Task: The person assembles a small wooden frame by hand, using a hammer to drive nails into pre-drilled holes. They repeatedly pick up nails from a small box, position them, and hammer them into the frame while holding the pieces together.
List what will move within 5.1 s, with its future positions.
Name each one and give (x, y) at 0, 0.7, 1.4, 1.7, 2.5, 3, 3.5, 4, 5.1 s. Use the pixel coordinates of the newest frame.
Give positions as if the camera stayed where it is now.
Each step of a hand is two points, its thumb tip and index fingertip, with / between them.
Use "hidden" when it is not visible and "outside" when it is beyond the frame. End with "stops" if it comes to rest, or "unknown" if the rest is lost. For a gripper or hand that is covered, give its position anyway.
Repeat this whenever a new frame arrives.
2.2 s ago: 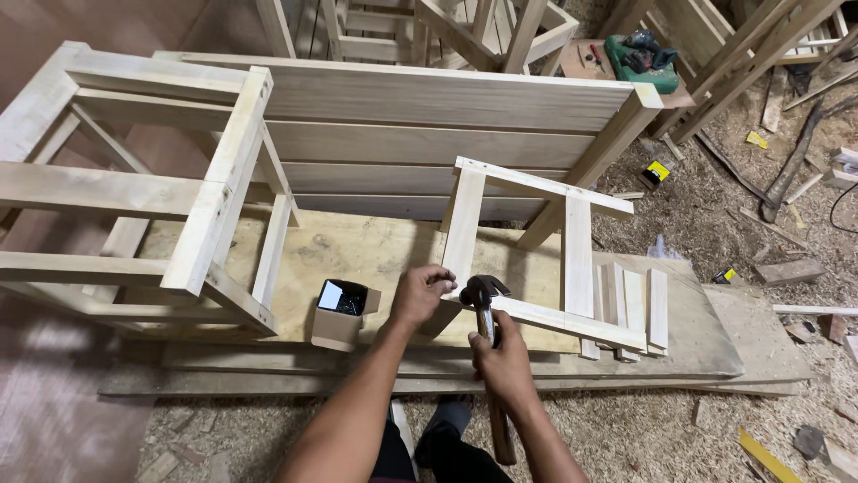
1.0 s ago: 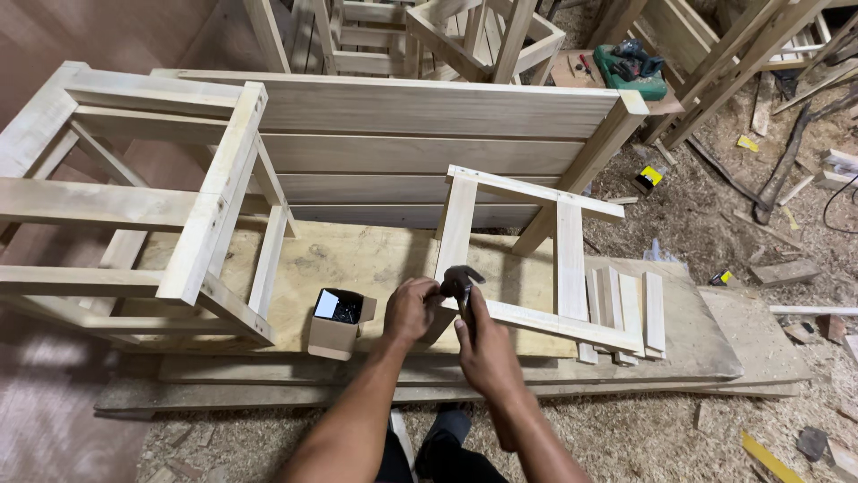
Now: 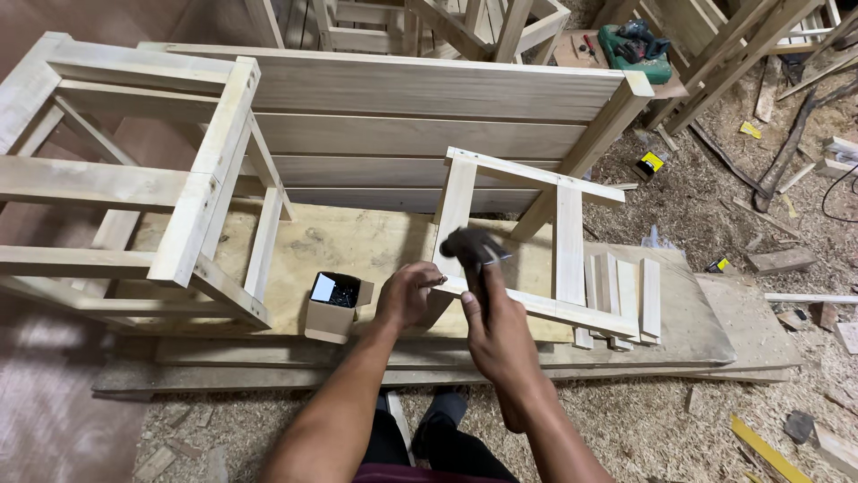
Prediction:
claw hammer with wooden handle: (485, 303) (484, 305) (485, 321) (491, 333) (489, 334) (489, 333) (500, 318) (502, 318) (494, 336)
small dark nail: hidden hidden hidden hidden (450, 273) (453, 281) (452, 281) (451, 283) (434, 282)
left hand: (425, 284)/(440, 275) (425, 286)/(440, 276) (430, 277)/(438, 270) (408, 261)/(401, 250) (448, 269)/(461, 268) (450, 281)/(456, 276) (448, 283)/(457, 280) (448, 282)/(455, 283) (429, 269)/(441, 256)
right hand: (470, 300)/(480, 266) (464, 302)/(471, 271) (469, 305)/(486, 270) (477, 323)/(495, 295) (476, 325)/(496, 297) (476, 324)/(495, 296) (485, 306)/(498, 279) (488, 303)/(502, 274) (483, 324)/(498, 300)

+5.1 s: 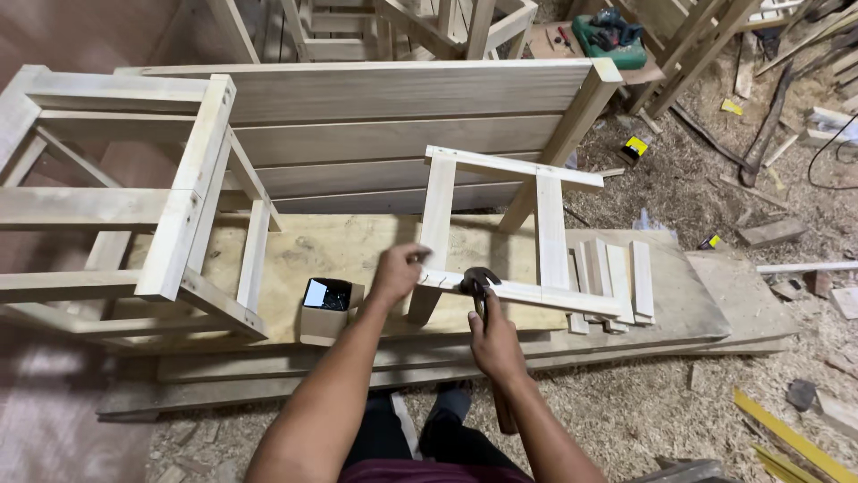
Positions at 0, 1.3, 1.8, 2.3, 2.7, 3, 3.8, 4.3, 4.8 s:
claw hammer with wooden handle: (487, 325) (471, 338) (470, 341) (470, 349) (468, 338) (462, 332) (449, 331) (453, 333) (457, 337)
left hand: (419, 264)/(430, 250) (412, 262)/(412, 270) (411, 263)/(411, 270) (411, 262)/(416, 266) (411, 262)/(417, 267) (412, 261)/(417, 269) (413, 261)/(417, 269) (409, 267)/(413, 258) (412, 290)/(414, 255)
right hand: (474, 314)/(489, 289) (473, 313)/(464, 315) (472, 314)/(464, 317) (458, 339)/(457, 340) (459, 345)/(451, 331) (449, 343)/(442, 327) (439, 339)/(429, 326) (445, 342)/(433, 328) (446, 350)/(442, 335)

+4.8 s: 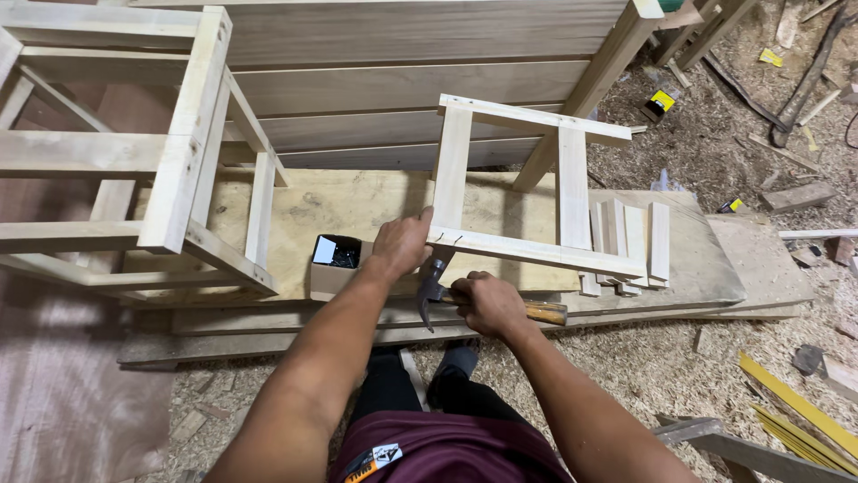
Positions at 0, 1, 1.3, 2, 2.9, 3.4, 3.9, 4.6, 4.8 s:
claw hammer with wooden handle: (472, 299) (475, 292) (475, 291) (481, 294) (489, 268) (480, 300) (478, 287) (570, 192) (478, 266)
left hand: (426, 251)/(428, 214) (425, 251)/(420, 230) (425, 252)/(420, 231) (413, 247)/(420, 220) stops
right hand: (460, 312)/(456, 297) (466, 299)/(454, 288) (467, 299)/(453, 285) (474, 301)/(461, 291) (475, 255)/(482, 231) (475, 302)/(466, 297) (470, 294)/(463, 287) (538, 220)/(532, 195) (478, 236)/(474, 260)

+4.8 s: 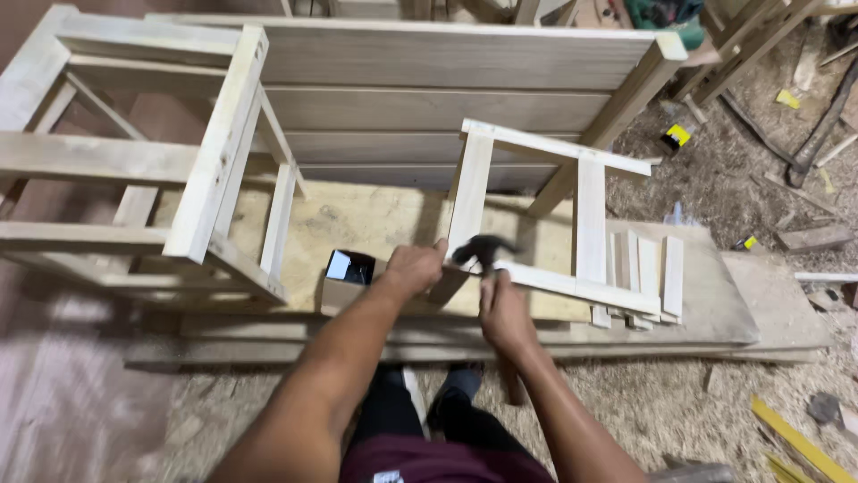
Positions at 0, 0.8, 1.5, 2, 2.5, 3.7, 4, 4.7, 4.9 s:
claw hammer with wooden handle: (493, 298) (501, 298) (516, 303) (516, 299) (516, 301) (523, 292) (530, 294) (584, 257) (503, 294)
left hand: (440, 263)/(437, 244) (438, 258)/(437, 248) (469, 277)/(456, 260) (468, 275)/(456, 262) (470, 281)/(468, 262) (468, 269)/(465, 256) (469, 268)/(467, 256) (466, 273)/(461, 258) (471, 260)/(468, 247)
right hand: (495, 268)/(489, 291) (488, 274)/(495, 259) (502, 283)/(514, 291) (502, 280)/(516, 285) (505, 285)/(515, 286) (515, 278)/(517, 272) (522, 287)/(520, 295) (554, 266)/(542, 275) (496, 273)/(504, 277)

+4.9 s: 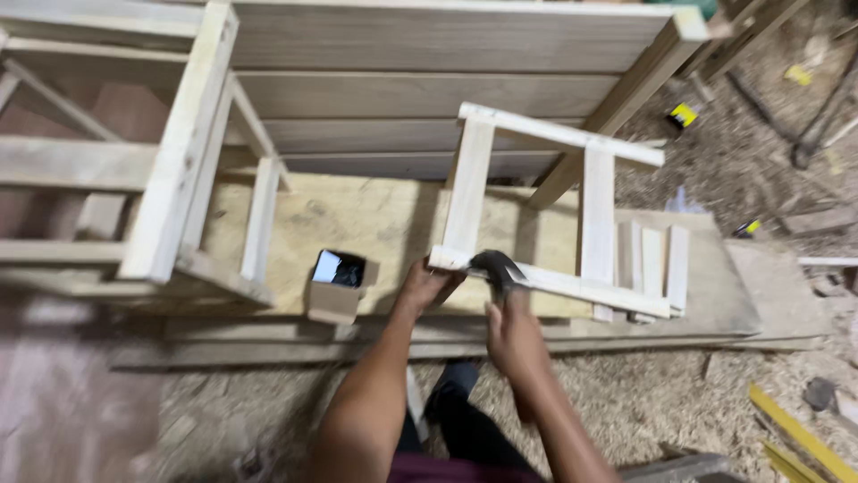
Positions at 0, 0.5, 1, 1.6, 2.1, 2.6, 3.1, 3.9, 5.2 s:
claw hammer with wooden handle: (507, 317) (513, 321) (515, 316) (526, 316) (654, 314) (514, 315) (518, 312) (493, 322) (442, 312)
small wooden frame with two crosspieces: (535, 208) (536, 204) (536, 202) (539, 201) (541, 201) (539, 203) (542, 200) (512, 203) (476, 200)
left hand: (470, 267)/(467, 252) (468, 275)/(461, 260) (464, 274)/(459, 257) (464, 274)/(462, 262) (470, 278)/(466, 264) (472, 273)/(466, 259) (478, 273)/(458, 256) (446, 273)/(442, 217) (421, 260)/(413, 217)
right hand: (499, 294)/(507, 296) (499, 302)/(509, 297) (502, 295)/(511, 295) (516, 300)/(512, 304) (569, 316)/(568, 317) (506, 298)/(514, 298) (506, 292)/(515, 292) (485, 323)/(480, 314) (443, 317)/(430, 315)

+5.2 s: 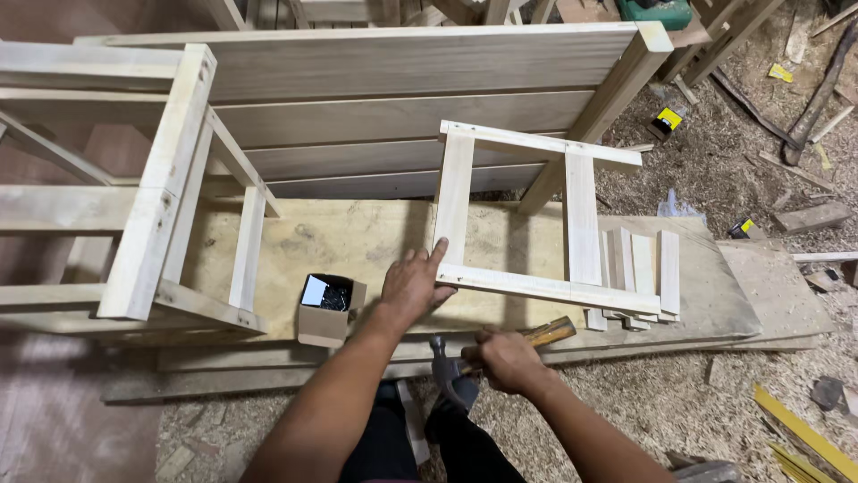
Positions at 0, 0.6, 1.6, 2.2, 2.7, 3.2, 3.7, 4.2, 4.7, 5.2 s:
claw hammer with wooden handle: (483, 358) (497, 334) (457, 323) (459, 323) (453, 335) (492, 333) (502, 277) (464, 307) (514, 274) (475, 301)
small wooden frame with two crosspieces: (520, 215) (507, 216) (507, 212) (508, 211) (507, 211) (503, 210) stops
left hand: (453, 295)/(440, 241) (434, 289)/(434, 278) (423, 280)/(424, 251) (422, 278)/(423, 250) (424, 280)/(420, 252) (426, 276)/(422, 254) (410, 275)/(420, 245) (427, 270)/(427, 253) (420, 276)/(419, 255) (415, 284)/(412, 254)
right hand: (485, 365)/(468, 363) (477, 329)/(478, 311) (448, 331)/(440, 323) (451, 329)/(447, 323) (441, 342)/(444, 332) (477, 328)/(479, 310) (485, 289)/(488, 270) (448, 288)/(454, 277) (479, 275)/(482, 252) (462, 291)/(468, 285)

